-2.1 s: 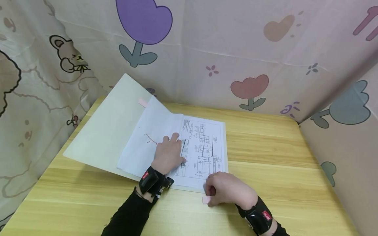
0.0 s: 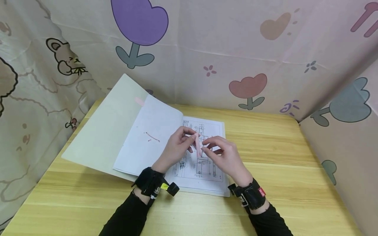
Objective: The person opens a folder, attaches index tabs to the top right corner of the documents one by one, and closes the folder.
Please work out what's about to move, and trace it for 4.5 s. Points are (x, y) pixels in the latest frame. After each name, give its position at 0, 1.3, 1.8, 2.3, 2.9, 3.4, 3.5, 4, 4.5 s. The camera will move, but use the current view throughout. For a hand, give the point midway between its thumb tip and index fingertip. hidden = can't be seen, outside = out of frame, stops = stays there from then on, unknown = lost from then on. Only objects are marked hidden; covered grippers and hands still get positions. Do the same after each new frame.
pink index tab pad: (198, 146) (197, 147) (198, 154) (200, 159) (199, 162) (209, 173) (210, 179) (206, 198) (204, 199)
pink index tab: hidden hidden (203, 147) (208, 146) (213, 141) (224, 134) (223, 133) (225, 134) (223, 131)
left hand: (192, 135) (193, 136) (196, 141) (200, 148) (201, 151) (205, 163) (205, 170) (199, 197) (193, 199)
right hand: (199, 149) (198, 155) (205, 151) (209, 146) (216, 140) (223, 135) (223, 135) (224, 139) (221, 137)

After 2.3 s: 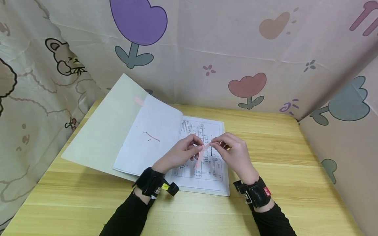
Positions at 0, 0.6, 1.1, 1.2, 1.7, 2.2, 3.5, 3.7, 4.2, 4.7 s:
pink index tab pad: (200, 158) (199, 162) (208, 173) (210, 178) (206, 198) (204, 199) stops
pink index tab: (207, 146) (213, 140) (224, 133) (223, 133) (225, 134) (223, 131) (224, 127) (221, 128) stops
left hand: (200, 148) (201, 150) (204, 162) (205, 169) (198, 197) (192, 198) (207, 144) (208, 142) (210, 138) (210, 139)
right hand: (208, 146) (216, 139) (222, 134) (223, 135) (224, 139) (220, 136) (222, 129) (220, 130) stops

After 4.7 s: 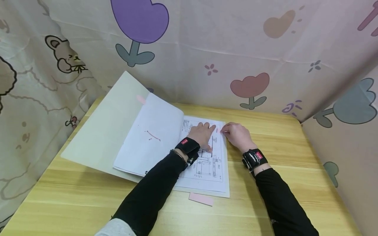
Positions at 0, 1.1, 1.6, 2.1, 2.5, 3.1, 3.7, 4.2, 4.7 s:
left hand: (211, 139) (209, 142) (212, 140) (208, 146) (207, 147) (206, 149) (197, 172) (189, 188) (187, 183)
right hand: (220, 133) (220, 135) (220, 135) (220, 135) (220, 136) (230, 137) (220, 147) stops

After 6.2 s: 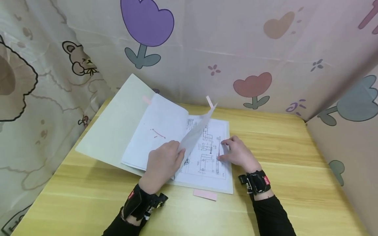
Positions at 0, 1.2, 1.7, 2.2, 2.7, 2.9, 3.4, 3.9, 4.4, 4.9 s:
pink index tab pad: (205, 195) (205, 195) (205, 195) (205, 195) (205, 195) (205, 195) (205, 195) (200, 193) (199, 192) (201, 168)
white document page with diagram: (194, 136) (161, 137) (159, 136) (159, 131) (155, 133) stops
left hand: (177, 154) (139, 150) (146, 157) (184, 149) (177, 152) (179, 151) stops
right hand: (217, 152) (217, 152) (217, 152) (216, 151) (216, 152) (216, 153) (202, 176) (199, 199) (197, 195) (195, 171)

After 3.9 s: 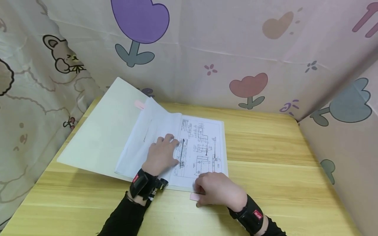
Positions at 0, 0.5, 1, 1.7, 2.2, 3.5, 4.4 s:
pink index tab pad: (197, 197) (195, 196) (198, 171) (202, 146) (199, 149) (197, 150) (196, 161)
left hand: (174, 153) (174, 153) (175, 151) (195, 142) (194, 140) (193, 141) (196, 151)
right hand: (196, 204) (195, 200) (192, 176) (200, 152) (196, 155) (197, 160) (209, 149)

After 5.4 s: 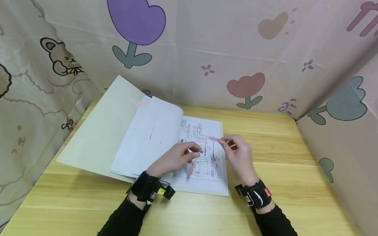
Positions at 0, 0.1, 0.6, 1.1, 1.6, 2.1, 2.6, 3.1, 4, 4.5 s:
pink index tab pad: (193, 165) (194, 168) (208, 188) (206, 201) stops
pink index tab: (214, 139) (216, 138) (220, 137) (218, 138) (217, 137) (224, 129) (219, 129) (218, 130) stops
left hand: (197, 156) (198, 158) (202, 185) (191, 202) (202, 177) (199, 138) (199, 140) (202, 142) stops
right hand: (217, 142) (218, 141) (222, 141) (218, 145) (217, 142) (225, 132) (219, 133) (218, 131) (215, 133) (215, 132)

